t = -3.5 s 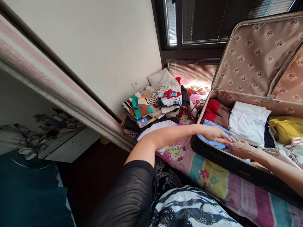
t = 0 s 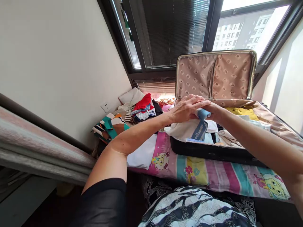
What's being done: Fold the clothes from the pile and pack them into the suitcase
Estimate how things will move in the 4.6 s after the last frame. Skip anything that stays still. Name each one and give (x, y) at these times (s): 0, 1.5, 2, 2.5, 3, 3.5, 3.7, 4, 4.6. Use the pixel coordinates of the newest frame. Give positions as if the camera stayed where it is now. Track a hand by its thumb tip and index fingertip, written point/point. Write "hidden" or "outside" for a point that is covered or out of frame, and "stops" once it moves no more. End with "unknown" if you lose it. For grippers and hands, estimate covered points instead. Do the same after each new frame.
white boxer briefs with blue waistband: (190, 128) (203, 110) (201, 119) (204, 118) (206, 109) (202, 120) (200, 124) (186, 123) (168, 126)
left hand: (200, 115)/(211, 107) (180, 93)/(184, 90) (177, 106)/(175, 104) (176, 106)/(173, 105) (185, 90)/(179, 92) (178, 110)/(177, 105) (177, 114)/(178, 109) (166, 127)/(164, 127) (146, 126)/(148, 128)
right hand: (187, 101)/(186, 102) (232, 89)/(240, 84) (232, 103)/(232, 99) unknown

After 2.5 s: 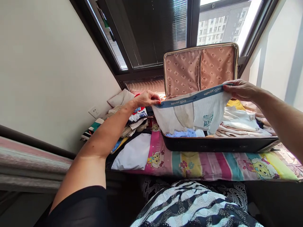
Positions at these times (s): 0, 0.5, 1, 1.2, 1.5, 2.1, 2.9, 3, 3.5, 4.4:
white boxer briefs with blue waistband: (190, 113) (191, 105) (188, 116) (188, 120) (174, 121) (159, 126) (153, 131) (152, 131) (162, 99) (181, 106)
left hand: (163, 105)/(160, 104) (168, 88)/(164, 91) (164, 108)/(164, 104) (164, 113)/(165, 108) (154, 127)/(153, 126) (136, 128)/(139, 130) (122, 128)/(130, 127) (123, 127)/(129, 127) (150, 91)/(153, 96) (172, 103)/(170, 100)

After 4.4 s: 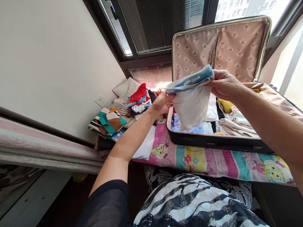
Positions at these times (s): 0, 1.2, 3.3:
white boxer briefs with blue waistband: (191, 100) (193, 108) (205, 128)
left hand: (181, 95)/(178, 91) (185, 104)/(183, 94) (195, 131)/(200, 129)
right hand: (198, 84)/(200, 80) (198, 101)/(198, 89) (225, 136)/(226, 136)

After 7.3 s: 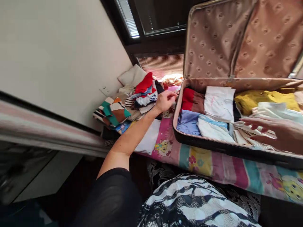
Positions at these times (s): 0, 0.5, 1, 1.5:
red underwear: (144, 83) (145, 82) (136, 74) (165, 95)
left hand: (173, 98)/(176, 97) (146, 94)/(143, 88) (125, 58)/(129, 62) (149, 55)/(151, 60)

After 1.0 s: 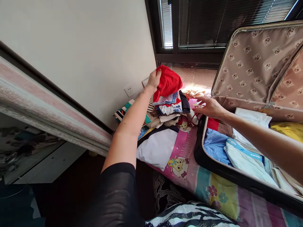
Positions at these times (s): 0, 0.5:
red underwear: (167, 83) (202, 111)
left hand: (164, 67)/(165, 71) (198, 70)/(197, 74)
right hand: (193, 109)/(191, 99) (221, 129)/(213, 126)

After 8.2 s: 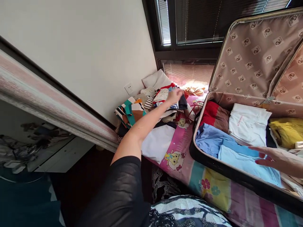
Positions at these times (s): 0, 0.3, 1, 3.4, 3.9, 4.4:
cream patterned underwear with blue waistband: (162, 95) (163, 94) (165, 92) (248, 159) stops
red underwear: (168, 87) (168, 87) (168, 87) (168, 87) (165, 92) hidden
right hand: (252, 158)/(245, 151) (247, 165)/(241, 159) (247, 164)/(241, 158) (250, 162)/(243, 153) (244, 162)/(240, 157) (226, 138)/(221, 135)

